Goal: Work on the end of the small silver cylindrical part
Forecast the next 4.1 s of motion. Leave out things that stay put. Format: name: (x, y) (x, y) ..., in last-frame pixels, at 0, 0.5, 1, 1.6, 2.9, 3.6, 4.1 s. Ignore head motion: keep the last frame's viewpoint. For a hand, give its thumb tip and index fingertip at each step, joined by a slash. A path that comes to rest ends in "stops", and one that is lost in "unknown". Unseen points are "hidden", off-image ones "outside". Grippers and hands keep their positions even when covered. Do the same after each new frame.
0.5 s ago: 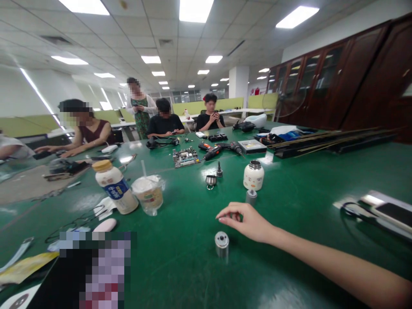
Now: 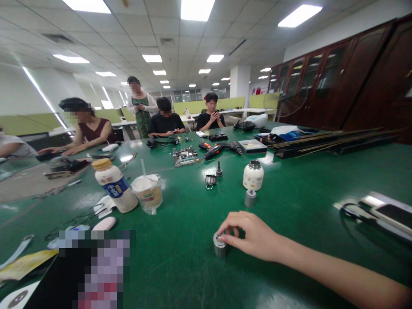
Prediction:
right hand: (219, 239)/(217, 238) (217, 242)/(213, 239) (228, 225)/(224, 219) (219, 238)/(216, 239) (220, 238)/(219, 237) (221, 224)/(224, 223) (221, 226)/(224, 223)

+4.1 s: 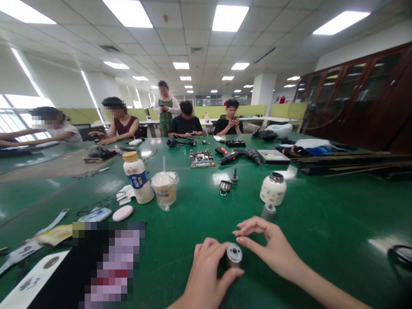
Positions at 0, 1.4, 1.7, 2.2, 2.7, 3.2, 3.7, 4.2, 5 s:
right hand: (237, 238)/(240, 236) (239, 234)/(235, 227) (231, 252)/(226, 246) (235, 244)/(234, 239) (242, 236)/(240, 232) (234, 249)/(233, 245) (236, 241)/(232, 241) (241, 237)/(235, 230) (236, 244)/(235, 229)

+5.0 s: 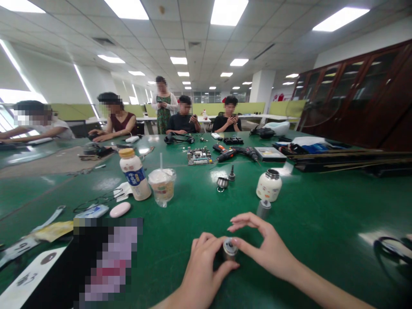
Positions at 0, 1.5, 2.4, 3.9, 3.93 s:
left hand: (238, 265)/(235, 252) (238, 265)/(235, 251) (217, 233)/(219, 230) (233, 249)/(237, 225) (233, 248)/(236, 226)
right hand: (232, 238)/(230, 224) (231, 239)/(224, 242) (227, 260)/(223, 243) (227, 259)/(226, 248) (227, 259)/(227, 249)

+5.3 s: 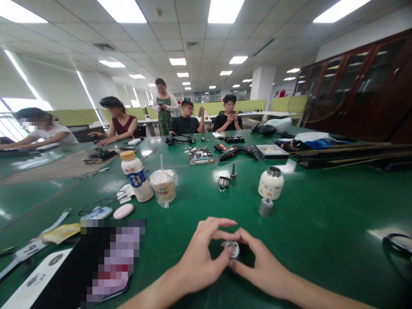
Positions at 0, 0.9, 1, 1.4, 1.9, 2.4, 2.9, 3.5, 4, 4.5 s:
left hand: (229, 248)/(236, 224) (218, 230)/(216, 213) (225, 233)/(220, 214) (226, 249)/(235, 225) (219, 224)/(213, 208) (223, 231)/(219, 214) (227, 249)/(231, 221) (213, 231)/(213, 214) (235, 248)/(233, 227) (230, 245)/(227, 230)

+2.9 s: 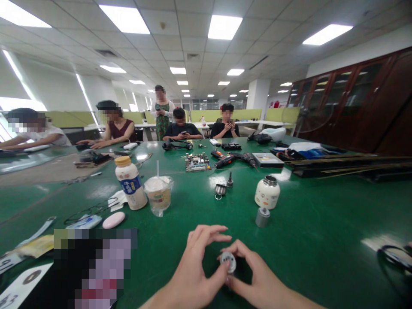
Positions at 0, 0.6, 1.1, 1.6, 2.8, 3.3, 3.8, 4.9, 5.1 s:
left hand: (223, 264)/(228, 233) (208, 243)/(208, 225) (232, 263)/(229, 240) (227, 259)/(223, 242) (224, 263)/(232, 258) (229, 258)/(233, 258) (213, 244)/(215, 235) (220, 261)/(233, 258) (224, 261)/(227, 248)

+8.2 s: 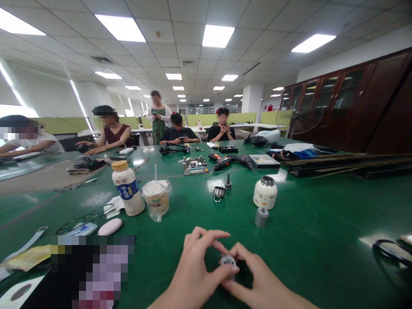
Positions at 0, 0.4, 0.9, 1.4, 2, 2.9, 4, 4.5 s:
left hand: (230, 267)/(230, 237) (227, 263)/(230, 234) (211, 241)/(211, 223) (220, 244)/(217, 224) (227, 260)/(228, 235) (222, 248)/(217, 219) (227, 261)/(222, 234) (225, 264)/(227, 232)

